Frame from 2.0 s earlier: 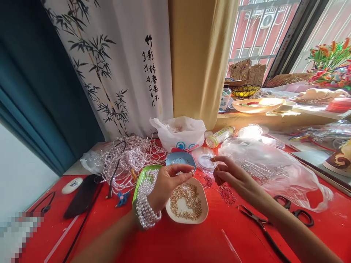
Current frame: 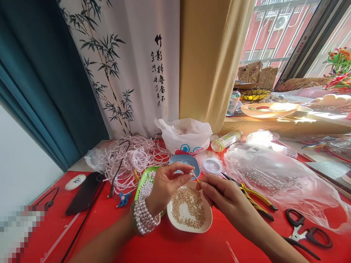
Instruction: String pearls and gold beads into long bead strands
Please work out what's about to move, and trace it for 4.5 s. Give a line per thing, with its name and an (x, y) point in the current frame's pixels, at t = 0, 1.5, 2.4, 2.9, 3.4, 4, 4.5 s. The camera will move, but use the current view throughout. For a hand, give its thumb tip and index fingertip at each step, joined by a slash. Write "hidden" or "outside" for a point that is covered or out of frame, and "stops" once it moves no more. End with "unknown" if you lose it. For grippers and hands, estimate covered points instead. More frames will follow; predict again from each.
yellow tweezers: (199, 183) (203, 188) (203, 184) (203, 184) (202, 185) (213, 177) (202, 188)
pearl and gold bead strand: (191, 173) (195, 180) (196, 179) (196, 179) (194, 181) (194, 175) (196, 179)
left hand: (191, 176)/(192, 170) (193, 182)/(197, 177) (196, 181)/(191, 174) (197, 183)/(197, 180) (194, 184)/(196, 183) (191, 177)/(193, 177) (196, 182)/(196, 177)
right hand: (201, 183)/(204, 197) (204, 187)/(207, 203) (206, 185)/(211, 200) (207, 186)/(206, 198) (210, 190)/(202, 193) (222, 183)/(213, 184) (207, 191)/(200, 197)

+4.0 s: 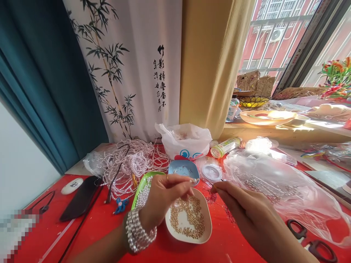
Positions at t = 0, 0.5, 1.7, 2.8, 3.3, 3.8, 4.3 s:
yellow tweezers: (212, 185) (202, 196) (225, 204) (226, 225) (225, 230) (229, 226) (225, 220)
pearl and gold bead strand: (192, 182) (195, 187) (186, 199) (173, 234) (173, 234) (175, 246) (178, 234)
left hand: (190, 184)/(192, 184) (195, 189)/(195, 184) (193, 180)/(198, 183) (194, 202)/(195, 214) (194, 209)/(198, 218) (198, 208)/(200, 215) (201, 204)/(203, 207)
right hand: (221, 192)/(212, 192) (206, 199)/(198, 205) (207, 184)/(211, 197) (201, 196)/(217, 210) (201, 200)/(217, 214) (206, 201)/(224, 216) (216, 191)/(215, 202)

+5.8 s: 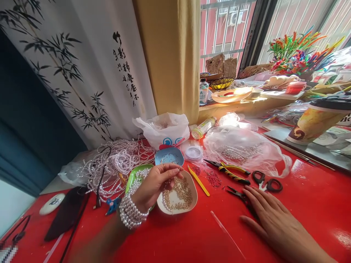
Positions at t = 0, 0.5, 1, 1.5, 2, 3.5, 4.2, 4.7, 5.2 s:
black-handled pliers: (245, 200) (226, 186) (201, 189) (204, 192) (203, 194) (204, 194) (207, 202) (212, 206) hidden
pearl and gold bead strand: (167, 194) (167, 195) (169, 198) (169, 199) (168, 199) (170, 201) (169, 203) (171, 206) (176, 205)
left hand: (179, 170)/(181, 169) (182, 173)/(184, 172) (184, 177)/(188, 174) (184, 178)/(188, 174) (185, 178)/(188, 177) (186, 181)/(189, 181) (187, 182)/(191, 180) (186, 187)/(191, 184) (189, 189)/(193, 185)
right hand: (242, 215)/(244, 192) (233, 191)/(222, 190) (209, 197)/(201, 198) (209, 198)/(203, 203) (209, 199)/(204, 206) (210, 199)/(207, 208) (213, 206)/(205, 212) (215, 213)/(206, 210) unknown

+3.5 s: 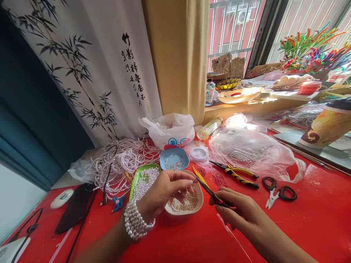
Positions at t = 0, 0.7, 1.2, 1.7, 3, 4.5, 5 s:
black-handled pliers: (216, 197) (217, 205) (222, 210) hidden (244, 205) stops
pearl and gold bead strand: (177, 202) (176, 204) (178, 207) (184, 207) (170, 174) (169, 182) (168, 170)
left hand: (193, 183)/(195, 182) (194, 184)/(198, 182) (194, 189)/(198, 186) (197, 191)/(200, 187) (144, 157)/(144, 153) (173, 163)/(173, 161) (171, 154)/(170, 150)
right hand: (218, 202)/(214, 211) (221, 209)/(213, 215) (224, 217)/(214, 214) unknown

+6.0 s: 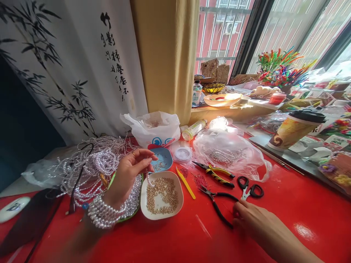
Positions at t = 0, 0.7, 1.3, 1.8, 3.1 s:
pearl and gold bead strand: (149, 176) (147, 179) (158, 186) (146, 175) (153, 209)
left hand: (152, 160)/(153, 156) (151, 160)/(154, 156) (147, 160)/(147, 154) (117, 158)/(116, 151) (152, 175)/(153, 175)
right hand: (242, 218)/(241, 224) (213, 196)/(213, 198) (159, 190)/(156, 201) (165, 183)/(162, 183) (164, 183)/(168, 178)

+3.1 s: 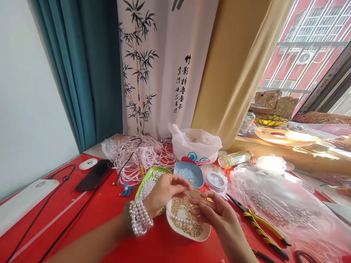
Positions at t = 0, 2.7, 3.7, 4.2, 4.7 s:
pearl and gold bead strand: (184, 220) (179, 244) (185, 253) stops
beige dish of gold beads: (188, 218) (191, 235) stops
clear beading thread: hidden hidden (186, 176) (195, 173) (191, 172)
left hand: (190, 187)/(190, 187) outside (179, 176)/(180, 177) (169, 164)/(169, 165) (164, 160)/(162, 160)
right hand: (201, 200)/(202, 198) (201, 192)/(199, 196) (196, 180)/(195, 183) (226, 184)/(224, 187) (226, 188)/(224, 191)

